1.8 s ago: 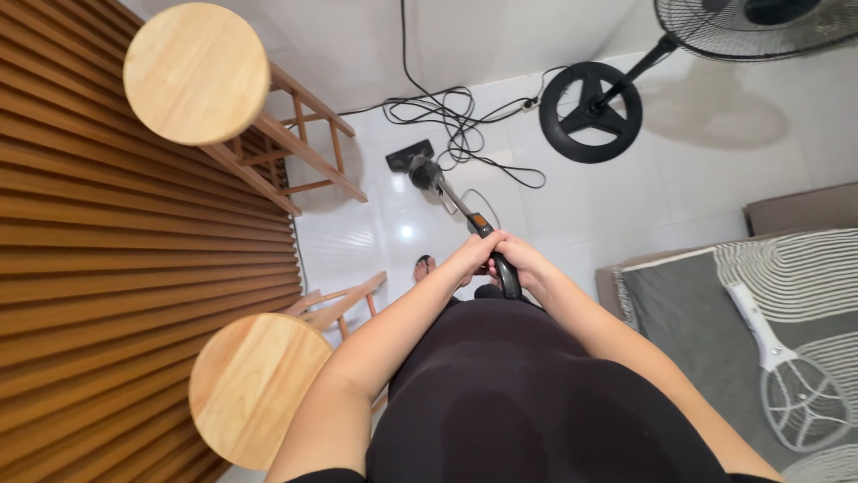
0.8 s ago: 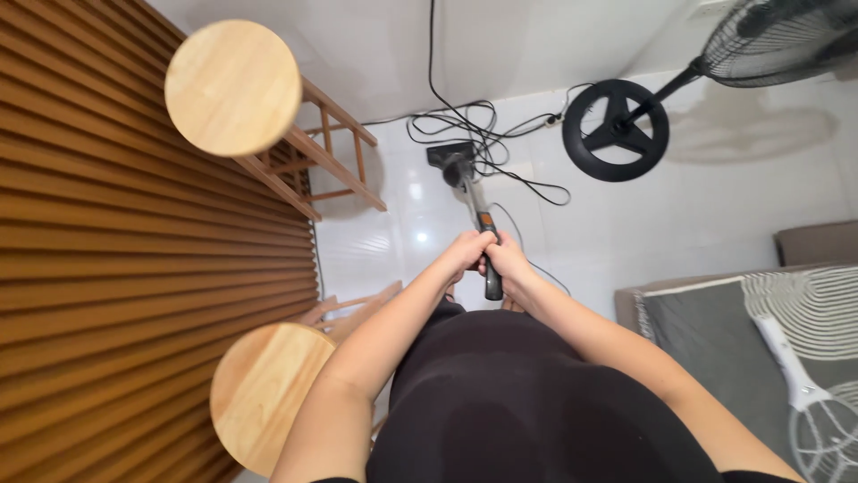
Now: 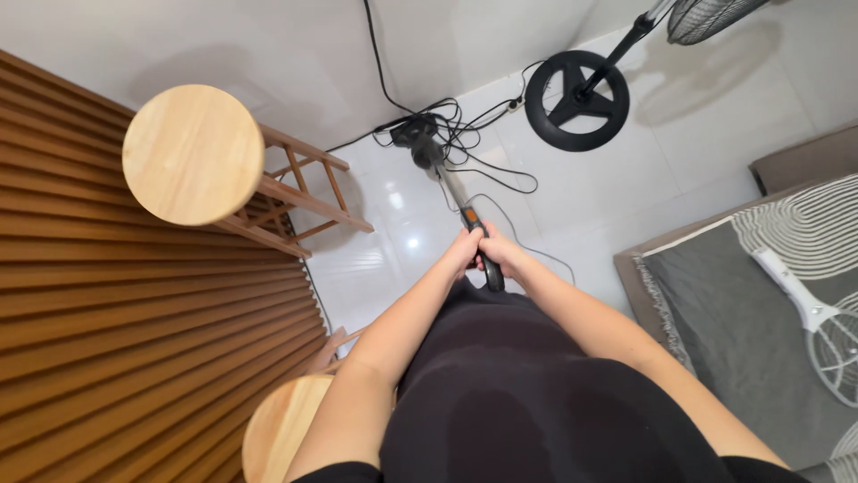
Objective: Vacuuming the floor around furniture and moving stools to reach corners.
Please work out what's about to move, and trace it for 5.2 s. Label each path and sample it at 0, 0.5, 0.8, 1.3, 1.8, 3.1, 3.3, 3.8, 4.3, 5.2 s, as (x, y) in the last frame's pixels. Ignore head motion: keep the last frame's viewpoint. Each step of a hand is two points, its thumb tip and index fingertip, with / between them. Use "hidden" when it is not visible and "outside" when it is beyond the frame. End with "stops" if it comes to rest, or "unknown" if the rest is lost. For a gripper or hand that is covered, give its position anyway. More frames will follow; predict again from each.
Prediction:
black stick vacuum cleaner: (450, 188) (523, 254) (563, 280) (595, 244) (638, 239) (687, 193) (677, 195) (671, 190) (635, 193) (521, 246)
left hand: (481, 232)/(485, 236) (583, 291)/(590, 300) (613, 295)/(624, 306) (657, 282)/(643, 292) (660, 275)/(655, 286) (618, 184)/(621, 189) (625, 206)/(625, 212) (609, 196)/(609, 200) (599, 227)/(599, 232) (537, 249)/(541, 246)
right hand: (476, 244)/(474, 224) (579, 306)/(563, 278) (612, 322)/(602, 312) (658, 312)/(634, 286) (658, 286)/(653, 285) (710, 210)/(706, 217) (696, 209)/(690, 214) (695, 201)/(692, 210) (668, 224)/(659, 231) (597, 308)/(573, 273)

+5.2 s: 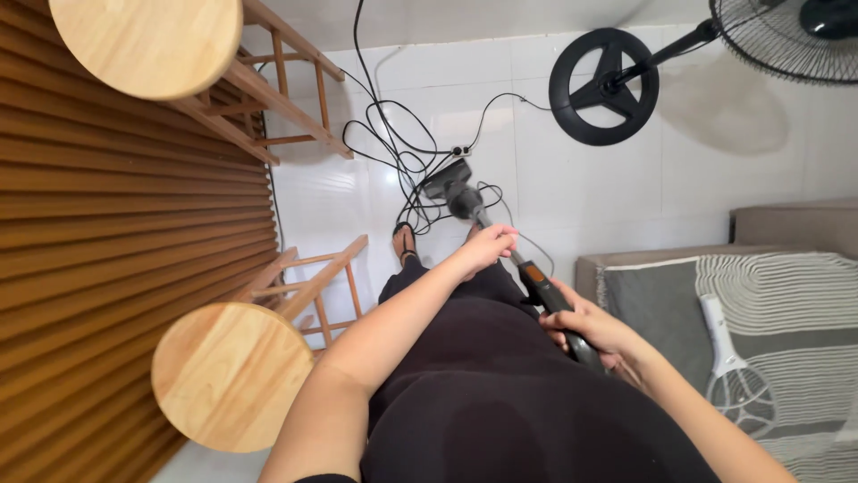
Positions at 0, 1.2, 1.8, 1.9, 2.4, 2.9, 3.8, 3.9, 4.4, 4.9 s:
black stick vacuum cleaner: (499, 236) (495, 283) (470, 252) (472, 255) (514, 297) (546, 309) (471, 246) (477, 245) (550, 269) (568, 272)
left hand: (513, 238)/(518, 234) (544, 298)/(537, 303) (500, 263)/(474, 247) (508, 270)/(484, 253) (554, 336)/(545, 300) (583, 347)/(569, 305) (510, 271)/(481, 241) (519, 277)/(487, 243) (582, 311)/(557, 263) (599, 314)/(579, 285)
right hand: (550, 324)/(540, 278) (545, 364)/(531, 320) (506, 318)/(497, 292) (514, 327)/(502, 295) (584, 372)/(565, 336) (587, 380)/(577, 349) (505, 308)/(500, 292) (514, 313)/(509, 297) (572, 344)/(571, 322) (594, 342)/(590, 321)

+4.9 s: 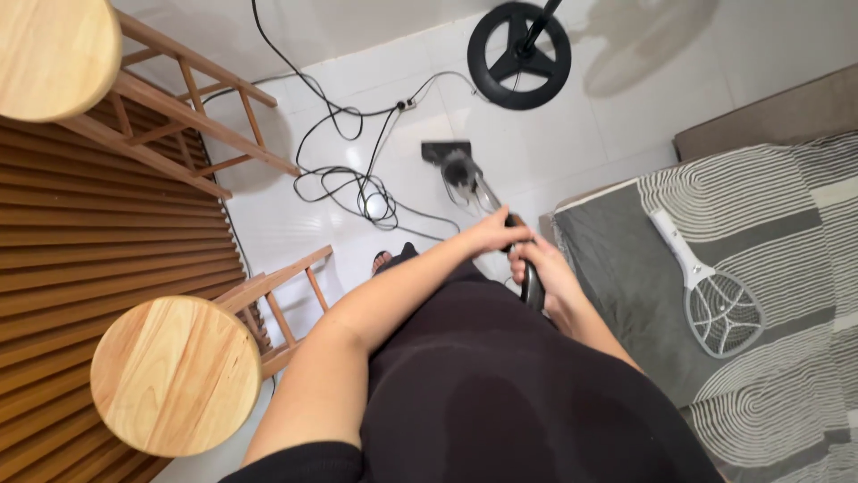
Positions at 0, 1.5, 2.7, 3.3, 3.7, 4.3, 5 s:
black stick vacuum cleaner: (488, 197) (429, 68) (442, 87) (441, 21) (507, 19) outside outside
left hand: (530, 233)/(514, 218) (466, 104)/(452, 103) (498, 123)/(478, 130) (481, 60)/(470, 71) (558, 55)/(553, 69) outside (576, 6)/(554, 22)
right hand: (517, 248)/(512, 232) (440, 111)/(444, 101) (473, 126)/(472, 120) (467, 73)/(465, 68) (544, 66)/(537, 56) outside (557, 25)/(554, 26)

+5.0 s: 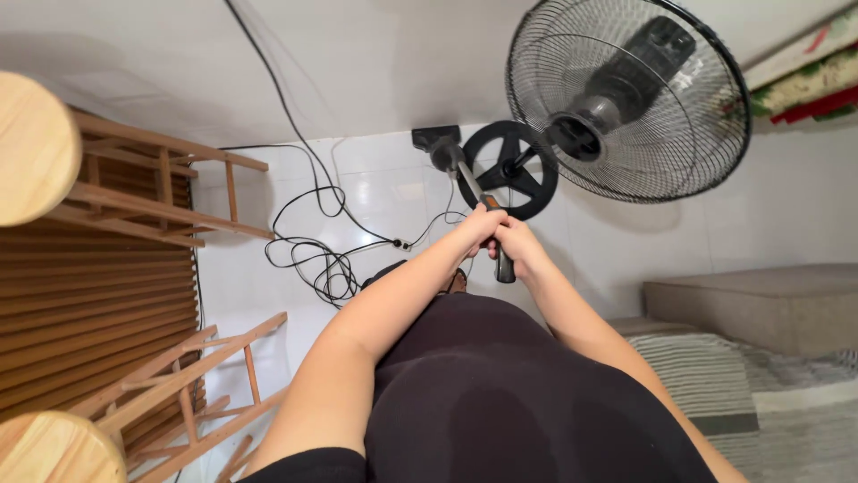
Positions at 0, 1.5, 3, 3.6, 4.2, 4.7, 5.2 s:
black stick vacuum cleaner: (471, 182) (366, 236) (427, 158) (453, 146) (468, 159) (479, 163) (472, 134)
left hand: (508, 217)/(493, 216) (379, 284)/(382, 277) (418, 183)/(422, 186) (450, 167)/(451, 174) (496, 198)/(496, 203) (522, 205)/(510, 198) (525, 156)/(519, 160)
right hand: (489, 227)/(487, 227) (354, 292)/(360, 288) (401, 185)/(408, 174) (440, 171)/(443, 157) (482, 200)/(483, 181) (507, 217)/(517, 193) (506, 166)/(502, 151)

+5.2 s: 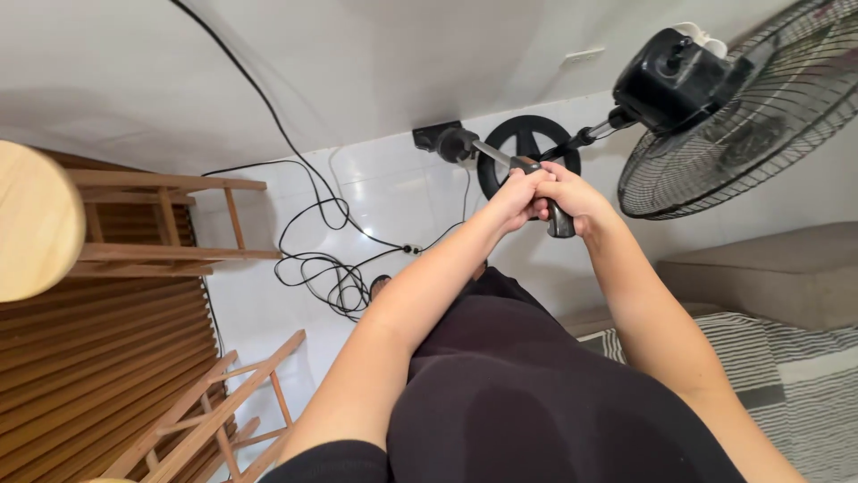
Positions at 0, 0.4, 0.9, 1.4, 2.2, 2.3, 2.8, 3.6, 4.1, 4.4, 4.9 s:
black stick vacuum cleaner: (493, 154) (438, 210) (348, 239) (334, 207) (487, 151) (504, 145) (507, 154) (372, 191) (394, 279) (411, 248) (416, 350)
left hand: (552, 173)/(543, 174) (479, 258)/(474, 252) (384, 276)/(386, 281) (382, 236)/(385, 245) (532, 182)/(523, 186) (552, 171)/(545, 182) (552, 178)/(539, 188) (408, 223)/(403, 228) (412, 335)/(404, 329) (420, 299)/(418, 300) (426, 431)/(405, 387)
right hand: (533, 187)/(526, 169) (451, 278)/(461, 242) (362, 296)/(385, 259) (347, 259)/(360, 231) (506, 206)/(513, 187) (533, 187)/(537, 164) (529, 200)/(533, 174) (376, 241)/(400, 213) (373, 348)/(406, 321) (384, 306)/(414, 284) (381, 466)/(422, 424)

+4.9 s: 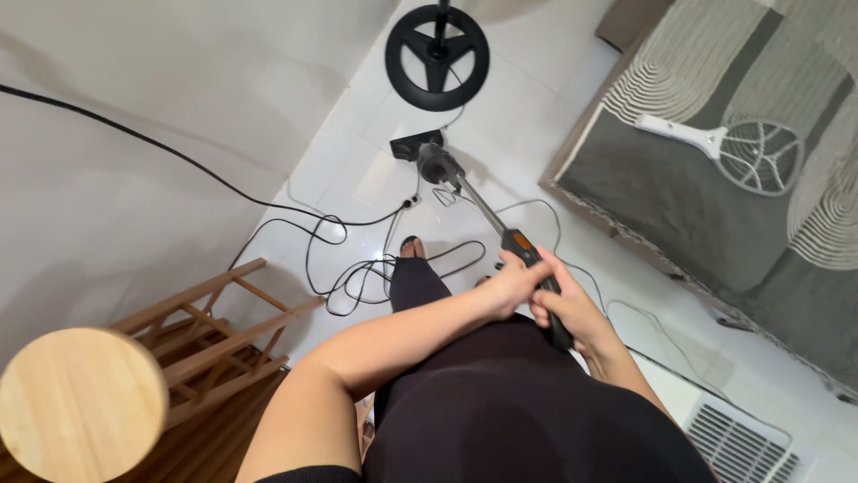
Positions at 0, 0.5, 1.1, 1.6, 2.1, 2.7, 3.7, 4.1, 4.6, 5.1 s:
black stick vacuum cleaner: (483, 208) (542, 253) (426, 190) (450, 179) (565, 213) (542, 258) (538, 231) (515, 180) (510, 142) (497, 213)
left hand: (547, 257)/(503, 256) (591, 288)/(575, 289) (467, 215)/(452, 216) (501, 207)/(492, 212) (623, 267)/(579, 255) (596, 294)/(561, 290) (590, 285)/(589, 297) (544, 213)/(534, 212) (535, 163)/(535, 179) (541, 247)/(521, 247)
right hand: (536, 292)/(538, 246) (583, 325)/(577, 278) (462, 246)/(461, 209) (491, 229)/(491, 203) (610, 299)/(611, 255) (591, 330)/(584, 292) (578, 304)/(581, 271) (533, 233)/(544, 210) (522, 179)/(525, 168) (541, 281)/(540, 239)

